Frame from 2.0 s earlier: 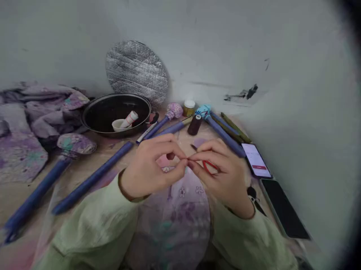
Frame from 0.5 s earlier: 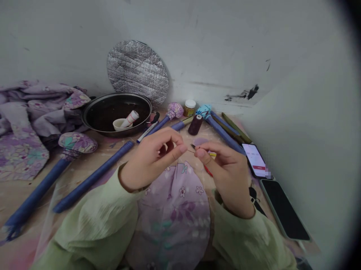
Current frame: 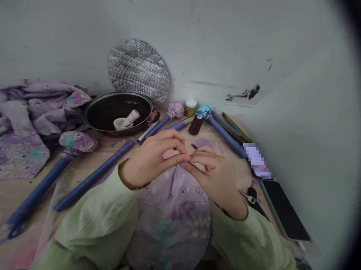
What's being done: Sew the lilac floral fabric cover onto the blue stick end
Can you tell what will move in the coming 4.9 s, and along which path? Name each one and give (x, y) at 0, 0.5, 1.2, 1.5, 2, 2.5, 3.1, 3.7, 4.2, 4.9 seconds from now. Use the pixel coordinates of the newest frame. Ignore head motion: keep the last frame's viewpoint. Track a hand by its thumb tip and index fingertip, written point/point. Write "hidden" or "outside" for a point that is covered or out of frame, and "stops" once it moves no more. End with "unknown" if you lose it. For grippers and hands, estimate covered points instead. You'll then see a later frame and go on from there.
needle with dark thread: (187, 160) (185, 159) (198, 153) (196, 157) (197, 158) (194, 157) (196, 158) (194, 159) (196, 162) (200, 160)
left hand: (190, 156)/(185, 159) (187, 153)/(185, 155) (202, 156)/(194, 161) (201, 159)/(195, 163) (203, 161)/(196, 165) (194, 160)/(193, 164) (195, 158)/(199, 156) (190, 159)/(192, 164) (188, 167)/(189, 173) (208, 165)/(204, 176)
right hand: (180, 161)/(179, 168) (181, 164)/(182, 169) (199, 151)/(197, 152) (196, 153)/(193, 156) (202, 157)/(194, 158) (194, 157)/(192, 158) (198, 156)/(197, 157) (196, 160)/(195, 160) (202, 158)/(201, 158) (200, 158)/(201, 158)

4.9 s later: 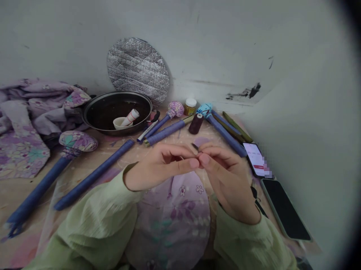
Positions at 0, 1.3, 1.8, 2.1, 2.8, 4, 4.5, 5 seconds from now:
needle with dark thread: (199, 159) (201, 162) (201, 165) (201, 166) (201, 166) (193, 159) (197, 161) (196, 163)
left hand: (207, 164)/(203, 175) (207, 172)/(207, 184) (206, 175)/(205, 187) (203, 177)/(205, 188) (205, 178)/(209, 191) (194, 152)/(202, 157) (199, 159)/(205, 171) (199, 163)/(200, 178)
right hand: (198, 157)/(200, 157) (203, 153)/(204, 154) (200, 152)/(202, 157) (199, 152)/(203, 161) (199, 149)/(199, 159) (195, 161)/(195, 165) (195, 158)/(183, 151) (193, 164)/(185, 148)

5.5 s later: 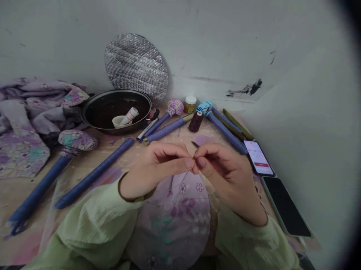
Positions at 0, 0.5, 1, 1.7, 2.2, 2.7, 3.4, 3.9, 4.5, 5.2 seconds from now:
needle with dark thread: (195, 159) (192, 160) (192, 169) (198, 164) (202, 164) (204, 162) (200, 161) (190, 154) (191, 157) (196, 154)
left hand: (203, 165)/(201, 177) (195, 162)/(195, 175) (196, 165)/(194, 178) (197, 164)/(193, 179) (201, 167)/(194, 182) (204, 167)/(197, 180) (194, 159)/(187, 169) (190, 150)/(191, 162) (194, 158)/(186, 156) (199, 154)/(196, 158)
right hand: (196, 159)/(193, 161) (192, 164)/(190, 163) (183, 176)/(188, 181) (201, 158)/(199, 168) (205, 152)/(202, 162) (208, 152)/(206, 162) (204, 155)/(202, 167) (188, 162)/(188, 161) (192, 161)/(193, 156) (195, 159)/(196, 148)

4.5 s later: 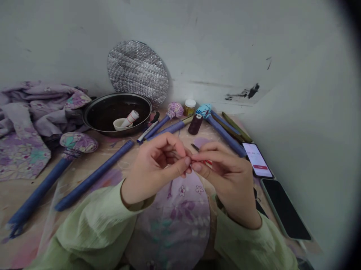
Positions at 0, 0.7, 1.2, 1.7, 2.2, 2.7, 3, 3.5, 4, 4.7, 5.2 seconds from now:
needle with dark thread: (190, 160) (195, 157) (196, 159) (196, 158) (191, 156) (185, 160) (183, 161) (185, 162) (190, 152) (193, 157) (193, 159)
left hand: (193, 161)/(185, 159) (197, 157)/(194, 161) (201, 164)/(197, 166) (198, 160)/(195, 164) (188, 150)/(186, 157) (187, 156)/(190, 155) (188, 156)/(190, 155) (187, 157)/(187, 156) (186, 150)/(184, 155) (194, 163)/(191, 165) (195, 163)/(192, 163)
right hand: (191, 164)/(191, 159) (193, 161)/(194, 151) (197, 157)/(197, 155) (196, 157)/(195, 157) (196, 155)/(197, 155) (180, 163)/(186, 161) (176, 165)/(176, 162) (178, 164)/(178, 168) (192, 151)/(191, 158) (194, 157)/(192, 159) (195, 157)/(193, 159)

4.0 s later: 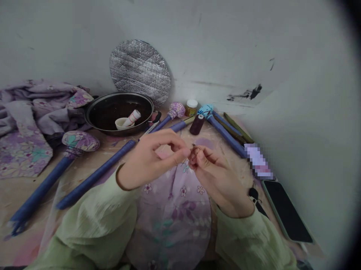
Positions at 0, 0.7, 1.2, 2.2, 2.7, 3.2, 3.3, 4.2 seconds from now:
needle with dark thread: (193, 152) (197, 157) (197, 159) (194, 153) (195, 153) (197, 155) stops
left hand: (190, 150)/(188, 155) (198, 164)/(195, 165) (198, 163)/(195, 164) (191, 152)/(190, 157) (192, 151)/(193, 154) (201, 157)/(197, 161) (200, 155)/(196, 161) (203, 158)/(196, 159)

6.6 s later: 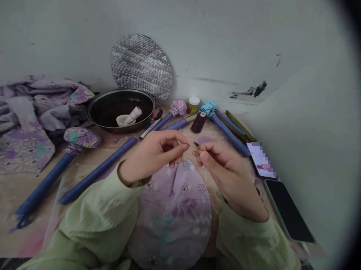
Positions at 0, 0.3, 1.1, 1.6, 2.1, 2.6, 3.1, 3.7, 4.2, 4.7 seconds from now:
needle with dark thread: (195, 152) (185, 169) (201, 153) (200, 153) (200, 153) (200, 152) stops
left hand: (191, 149)/(190, 152) (196, 149)/(200, 150) (199, 153)/(197, 154) (201, 153)/(201, 159) (200, 157)/(198, 156) (198, 154)/(197, 156) (196, 154)/(199, 156) (196, 150)/(196, 156) (195, 151)/(194, 158) (196, 148)/(191, 151)
right hand: (198, 151)/(197, 157) (182, 170)/(186, 179) (203, 151)/(196, 156) (199, 155)/(194, 158) (198, 153)/(199, 155) (198, 152)/(199, 152) (198, 153)/(198, 151) (198, 151)/(198, 151) (200, 148)/(197, 155) (197, 149)/(194, 157)

